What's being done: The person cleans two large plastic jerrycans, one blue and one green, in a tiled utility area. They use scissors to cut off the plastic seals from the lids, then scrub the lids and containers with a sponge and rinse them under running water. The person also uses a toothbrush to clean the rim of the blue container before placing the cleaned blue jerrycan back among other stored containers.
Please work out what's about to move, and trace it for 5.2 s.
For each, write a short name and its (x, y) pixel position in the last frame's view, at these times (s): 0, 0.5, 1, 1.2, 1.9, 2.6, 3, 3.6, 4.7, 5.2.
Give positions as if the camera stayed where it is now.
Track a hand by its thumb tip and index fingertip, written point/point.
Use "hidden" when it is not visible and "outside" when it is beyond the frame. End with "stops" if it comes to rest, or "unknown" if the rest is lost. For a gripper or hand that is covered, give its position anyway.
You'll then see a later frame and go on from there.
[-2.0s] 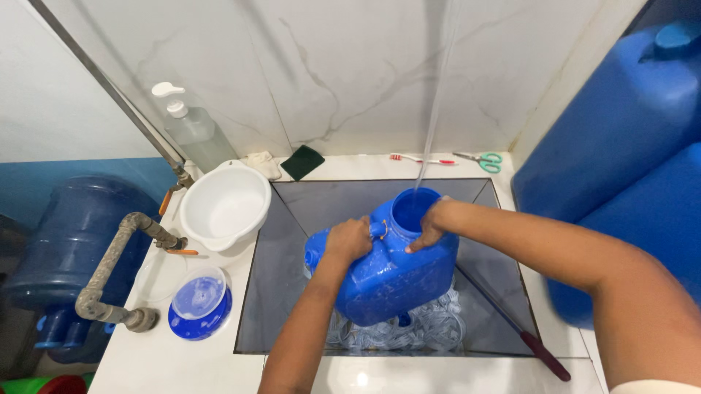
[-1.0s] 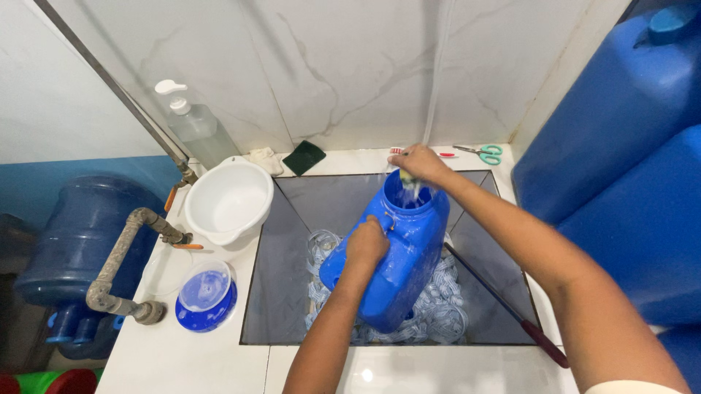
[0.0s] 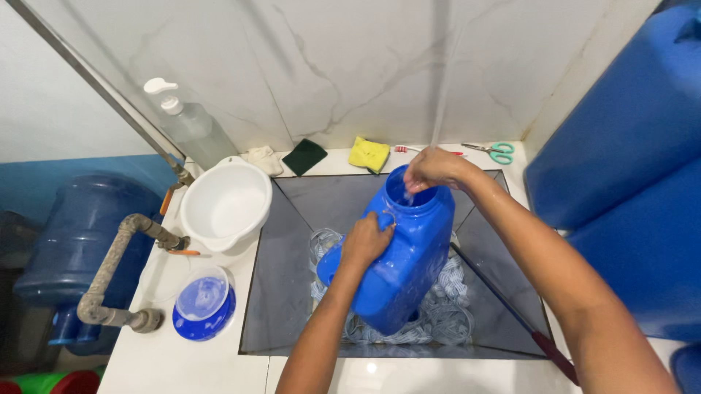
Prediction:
blue plastic jerrycan: (394, 254) (411, 257) (419, 254) (418, 256) (363, 284) (359, 278) (345, 290) (342, 288) (349, 285) (345, 289)
dark green scouring pad: (305, 156) (305, 156) (305, 156) (305, 156) (299, 174) (454, 192) (421, 304) hidden hidden (452, 202)
left hand: (391, 226)/(374, 223) (409, 217)/(401, 208) (434, 216)/(436, 200) (427, 226)/(416, 217) (314, 295)/(315, 289) (292, 317)/(289, 259) (276, 367)/(257, 322) (267, 382)/(260, 332) (272, 374)/(269, 326) (285, 386)/(275, 337)
right hand: (415, 179)/(410, 181) (411, 170)/(406, 175) (417, 169)/(413, 174) (418, 172)/(416, 180) (323, 196)/(309, 176) (436, 181)/(440, 185) (411, 250)/(386, 261) (427, 181)/(400, 195) (440, 204)/(413, 222) (447, 176)/(415, 196)

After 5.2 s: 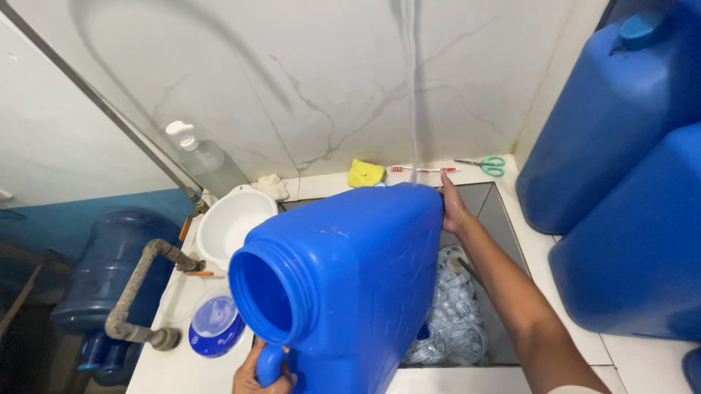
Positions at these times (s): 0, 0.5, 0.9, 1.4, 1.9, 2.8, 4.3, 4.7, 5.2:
blue plastic jerrycan: (345, 290) (350, 277) (348, 281) (347, 280) (358, 283) (345, 285) (362, 278) (396, 275) (405, 267)
dark green scouring pad: (441, 208) hidden hidden hidden hidden hidden (479, 163) (491, 169) (491, 169)
left hand: (288, 377)/(280, 332) (297, 365)/(279, 319) (279, 357)/(273, 316) (261, 346)/(266, 315) (259, 332)/(268, 311) (268, 365)/(260, 314) (296, 341)/(292, 288) (377, 272)/(357, 236) (402, 248)/(387, 222)
right hand: (442, 187)/(414, 207) (427, 175)/(414, 189) (423, 206)/(402, 215) (420, 226)/(400, 236) (429, 226)/(408, 237) (422, 206)/(402, 219) (481, 174)/(487, 166) (415, 191)/(413, 197) (413, 176)/(408, 188)

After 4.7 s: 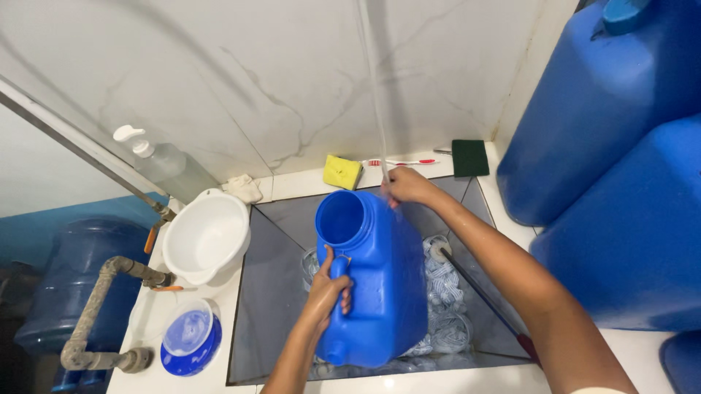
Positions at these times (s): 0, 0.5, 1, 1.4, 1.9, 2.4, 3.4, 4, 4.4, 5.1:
blue plastic jerrycan: (372, 282) (382, 271) (377, 276) (376, 268) (380, 269) (388, 268) (376, 276) (378, 275) (384, 260) (368, 280)
red and white toothbrush: (402, 163) (402, 163) (402, 163) (397, 156) (409, 203) (401, 255) (431, 234) (372, 242) (353, 308) (394, 164)
left hand: (351, 282)/(329, 241) (377, 251)/(361, 222) (369, 243)/(350, 236) (369, 244)/(351, 246) (375, 247)/(363, 245) (381, 238)/(377, 235) (358, 245)/(352, 245) (375, 247)/(371, 245) (393, 237)/(385, 251) (365, 250)/(350, 248)
right hand: (390, 187)/(388, 193) (386, 172)/(381, 186) (405, 160)/(402, 156) (415, 167)/(416, 162) (429, 215)/(425, 200) (440, 276)/(424, 246) (458, 248)/(445, 228) (409, 253)/(394, 236) (398, 325)/(371, 301) (407, 180)/(401, 175)

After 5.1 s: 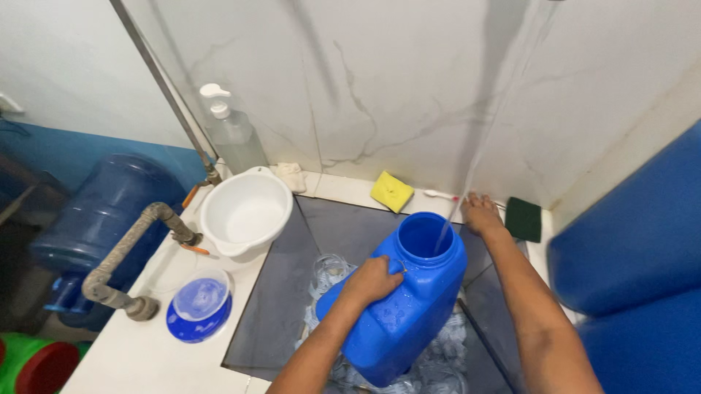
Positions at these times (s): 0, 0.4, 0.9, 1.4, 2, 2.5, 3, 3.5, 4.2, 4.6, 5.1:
blue plastic jerrycan: (396, 304) (406, 296) (421, 292) (412, 317) (385, 251) (365, 263) (407, 277) (431, 252) (410, 301) (424, 296) (427, 291)
left hand: (403, 273)/(386, 266) (411, 266)/(401, 250) (442, 254)/(441, 239) (412, 294)/(409, 299) (300, 286)/(315, 289) (231, 300)/(259, 302) (403, 238)/(392, 198) (420, 253)/(415, 198) (406, 277)/(399, 255) (425, 241)/(423, 227) (433, 263)/(427, 249)
right hand: (459, 218)/(453, 210) (441, 224)/(431, 225) (445, 203)/(436, 207) (426, 280)/(434, 243) (442, 167)/(468, 133) (446, 173)/(455, 167) (441, 292)/(429, 280) (444, 266)/(437, 259) (425, 258)/(421, 228) (442, 206)/(433, 213) (458, 205)/(451, 212)

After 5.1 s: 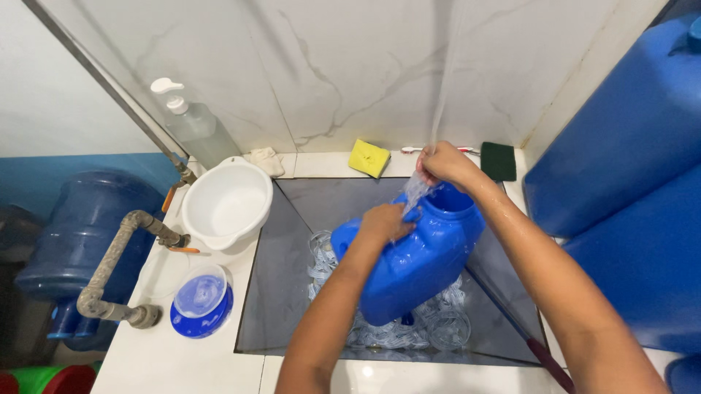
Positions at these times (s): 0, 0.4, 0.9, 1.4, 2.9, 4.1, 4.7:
blue plastic jerrycan: (411, 254) (370, 283) (308, 272) (308, 276) (390, 270) (354, 240) (355, 225)
left hand: (412, 227)/(404, 214) (357, 286)/(345, 281) (266, 289)/(249, 305) (262, 298)/(240, 325) (377, 248)/(376, 253) (231, 307)/(255, 295) (189, 260)/(212, 248)
right hand: (425, 166)/(419, 174) (411, 172)/(407, 182) (399, 217)/(393, 209) (404, 208)/(403, 209) (381, 239)/(388, 205) (408, 128)/(425, 116) (432, 174)/(443, 179)

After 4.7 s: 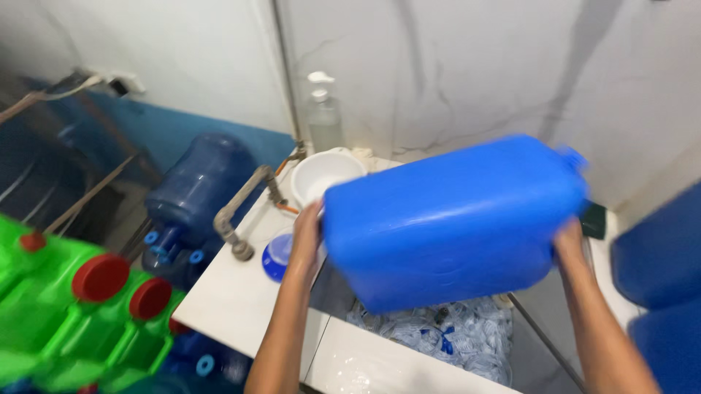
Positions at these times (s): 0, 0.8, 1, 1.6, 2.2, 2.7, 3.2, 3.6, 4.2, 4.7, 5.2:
blue plastic jerrycan: (449, 224) (543, 241) (548, 245) (544, 238) (548, 250) (534, 254) (516, 214) (509, 210) (456, 271) (486, 312) (496, 340)
orange valve lever: (287, 208) (279, 195) (271, 188) (265, 184) (267, 187) (277, 190) (285, 205) stops
translucent plastic inner lid: (283, 247) (283, 247) (283, 247) (283, 247) (283, 247) (283, 247) (283, 247) (283, 247) (288, 242) (391, 207) (490, 243)
left hand: (318, 203)/(332, 202) (284, 186)/(285, 183) (269, 177)/(271, 176) (270, 185)/(260, 180) (276, 188)/(262, 182) (285, 195)/(271, 184) (308, 196)/(312, 183) (341, 215)/(346, 209) (306, 260)/(302, 255) (382, 215)/(377, 217) (485, 230)/(482, 234)
right hand: (527, 205)/(534, 215) (454, 258)/(452, 261) (458, 264)/(455, 266) (453, 267)/(452, 267) (455, 267)/(454, 266) (454, 268)/(454, 265) (449, 255)/(449, 250) (476, 258)/(477, 251) (543, 271)/(552, 261) (505, 311)/(513, 286) (498, 207)/(491, 210)

